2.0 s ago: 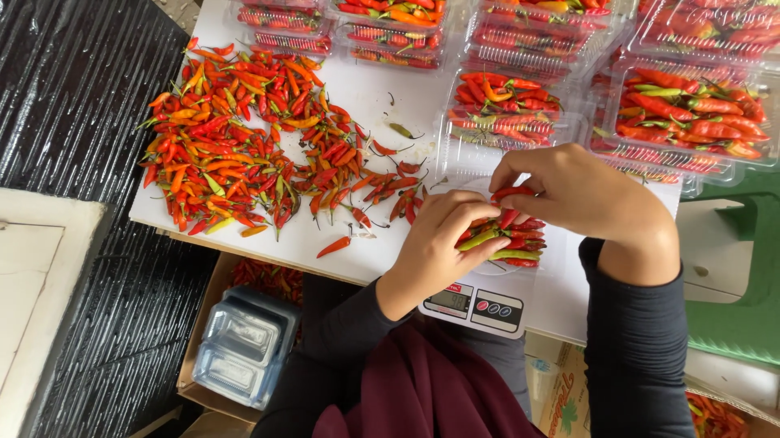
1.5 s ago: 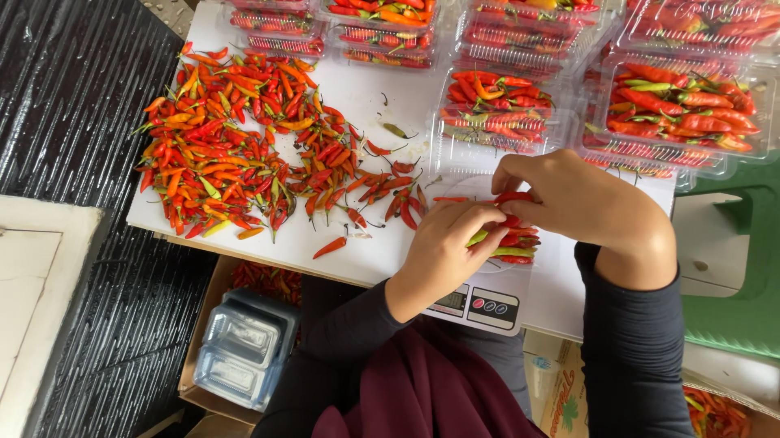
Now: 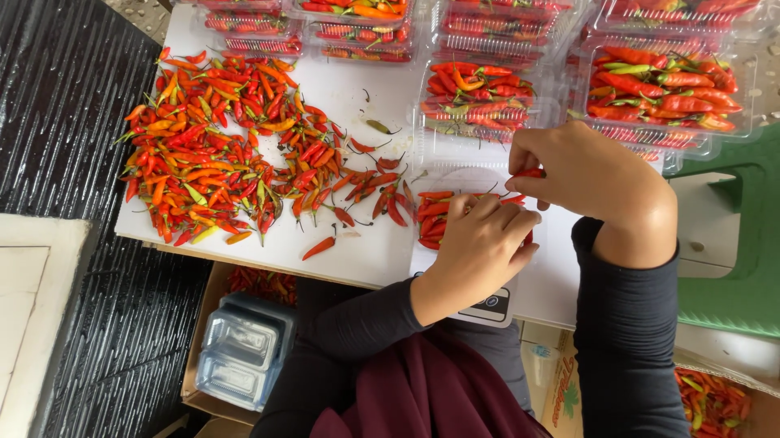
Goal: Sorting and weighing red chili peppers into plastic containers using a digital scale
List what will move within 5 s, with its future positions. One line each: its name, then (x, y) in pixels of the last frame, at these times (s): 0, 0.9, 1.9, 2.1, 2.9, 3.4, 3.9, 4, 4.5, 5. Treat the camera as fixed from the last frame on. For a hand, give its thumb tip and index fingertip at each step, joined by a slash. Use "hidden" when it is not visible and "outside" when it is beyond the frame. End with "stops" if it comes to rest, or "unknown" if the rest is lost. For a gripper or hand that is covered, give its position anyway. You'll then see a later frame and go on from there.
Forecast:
red chili pepper: (530, 174) (528, 171) (526, 196) (501, 207) (517, 203) (517, 203) hidden hidden hidden hidden
left hand: (528, 235)/(529, 223) (528, 231)/(532, 230) (505, 215)/(514, 210) (490, 212)/(493, 202) (509, 205)/(509, 214) (499, 223)/(508, 206) (397, 221)/(429, 199) (396, 224)/(421, 204) (380, 248)/(395, 224) (257, 220)/(266, 200)
right hand: (518, 185)/(526, 182) (514, 182)/(522, 177) (537, 197)/(526, 196) (523, 208)/(512, 202) (525, 189)/(518, 180) (517, 189)/(509, 176) (476, 216)/(456, 208) (468, 222)/(457, 214) (452, 223)/(445, 215) (355, 203)/(344, 189)

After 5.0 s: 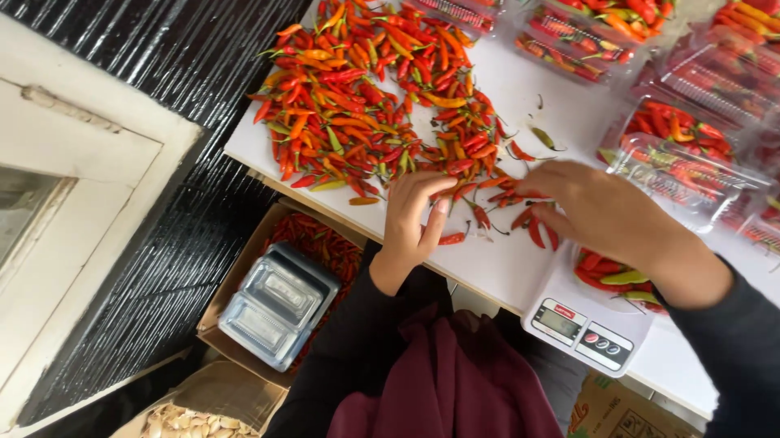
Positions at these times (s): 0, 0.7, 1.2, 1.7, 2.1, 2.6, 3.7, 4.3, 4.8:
small bunch of red-orange chilies: hidden hidden hidden (449, 177) (440, 168) (427, 166) (418, 164) stops
left hand: (445, 200)/(455, 182) (435, 190)/(450, 175) (433, 190)/(448, 177) (445, 189)/(441, 166) (435, 180)/(431, 176) (429, 179)/(426, 139) (426, 174)/(424, 144) stops
right hand: (534, 213)/(518, 194) (490, 146)/(483, 143) (493, 147)/(487, 145) (470, 165)/(467, 166) (452, 169)/(449, 159) (434, 168)/(436, 163) (497, 133)/(488, 120) (490, 120)/(485, 115) (490, 112)/(488, 115)

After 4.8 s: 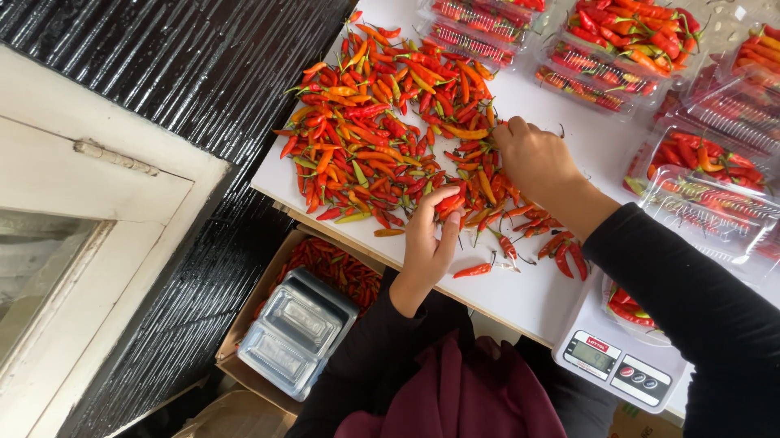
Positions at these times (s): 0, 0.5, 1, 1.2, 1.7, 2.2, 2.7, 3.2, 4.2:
small bunch of red-orange chilies: (448, 204) (450, 201) (450, 202) (453, 205) (489, 226) (558, 261) (559, 236) (542, 228) (513, 234)
yellow-green chili pepper: hidden (528, 150) (607, 225) (608, 224) (623, 237) (605, 249) (569, 237) hidden hidden
small orange chili pepper: hidden (548, 143) (627, 211) (629, 204) (646, 214) (612, 225) (573, 223) (563, 211) hidden
left hand: (454, 211)/(457, 187) (453, 210)/(456, 186) (455, 213)/(452, 188) (456, 214)/(457, 191) (492, 234)/(496, 209) (562, 270)/(573, 245) (563, 250)/(570, 219) (543, 239)/(542, 223) (526, 248)/(531, 222)
right hand: (513, 144)/(511, 146) (545, 157)/(544, 144) (626, 230)/(618, 211) (626, 223)/(624, 206) (637, 232)/(638, 214) (615, 237)/(619, 222) (571, 233)/(573, 220) (559, 222)/(565, 207) (548, 236)/(536, 237)

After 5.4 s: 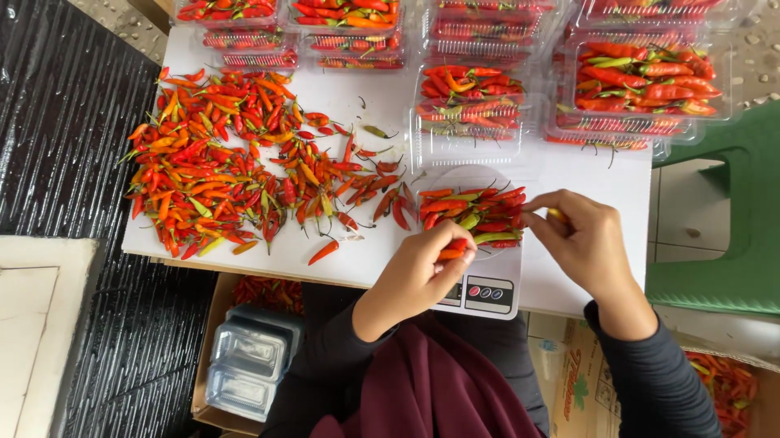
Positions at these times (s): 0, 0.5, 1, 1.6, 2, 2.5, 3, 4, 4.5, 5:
small bunch of red-orange chilies: (453, 249) (504, 234) (497, 223) (459, 226) (456, 227) (464, 232) (463, 233) (498, 243) (481, 234) (476, 236)
small orange chili pepper: (556, 215) (568, 199) (578, 215) (559, 203) (539, 232) (544, 234) (531, 234) (514, 244) stops
left hand: (471, 255)/(477, 247) (525, 243)/(503, 228) (485, 225)/(494, 224) (465, 235)/(474, 207) (458, 234)/(475, 206) (467, 240)/(481, 211) (467, 242)/(481, 211) (485, 248)/(503, 230) (470, 242)/(490, 218) (483, 243)/(480, 217)
right hand: (529, 217)/(529, 208) (536, 203)/(538, 193) (540, 219)/(540, 216) (534, 220)/(528, 199) (541, 242)/(518, 225) (540, 239)/(535, 232) (537, 239)/(528, 224) (543, 230)/(531, 224) (525, 237)/(514, 229) (528, 230)/(514, 222)

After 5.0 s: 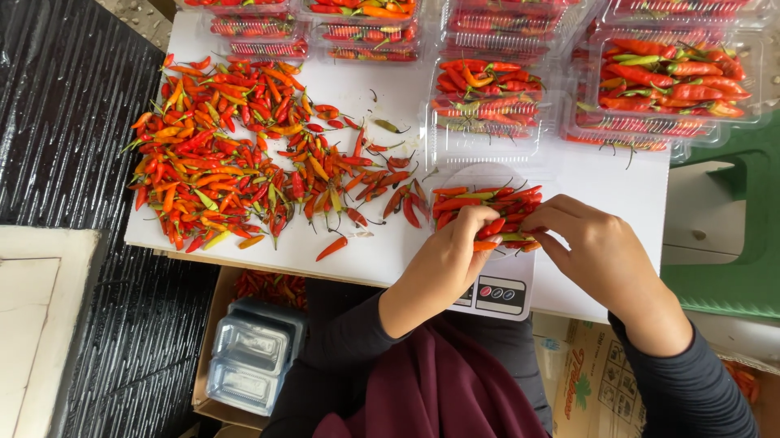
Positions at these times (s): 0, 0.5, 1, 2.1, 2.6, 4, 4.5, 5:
small bunch of red-orange chilies: (487, 237) (505, 247) (477, 225) (504, 221) hidden hidden hidden hidden
left hand: (494, 244)/(492, 218) (510, 258)/(508, 239) (483, 237)/(485, 219) (496, 228)/(513, 211) (523, 225)/(526, 218) (407, 227)/(415, 215) (354, 232)/(359, 219) (297, 222)/(297, 213)
right hand: (540, 232)/(526, 224) (520, 249)/(517, 231) (560, 218)/(562, 214) (539, 223)/(538, 210) (533, 220)/(535, 211) (547, 233)/(542, 220) (547, 219)/(553, 213) (382, 208)/(369, 198)

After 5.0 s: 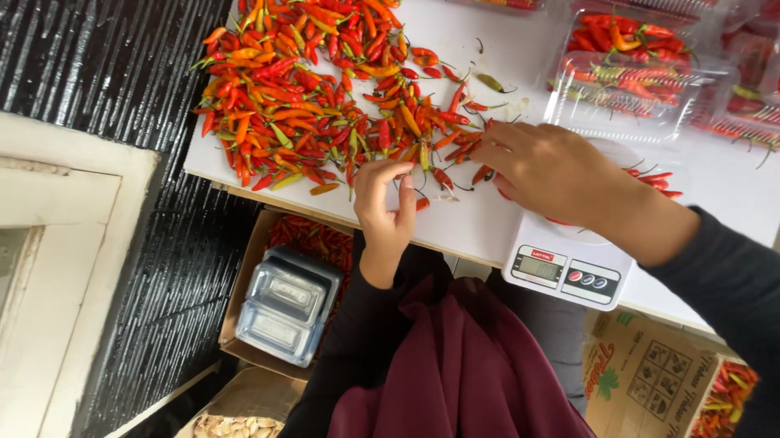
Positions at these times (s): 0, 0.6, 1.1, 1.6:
left hand: (405, 174)/(411, 164) (383, 168)/(388, 160) (511, 201)/(501, 154) (556, 177)/(541, 120)
right hand: (498, 172)/(487, 159) (499, 137)/(479, 125) (706, 164)/(732, 135) (763, 196)/(751, 144)

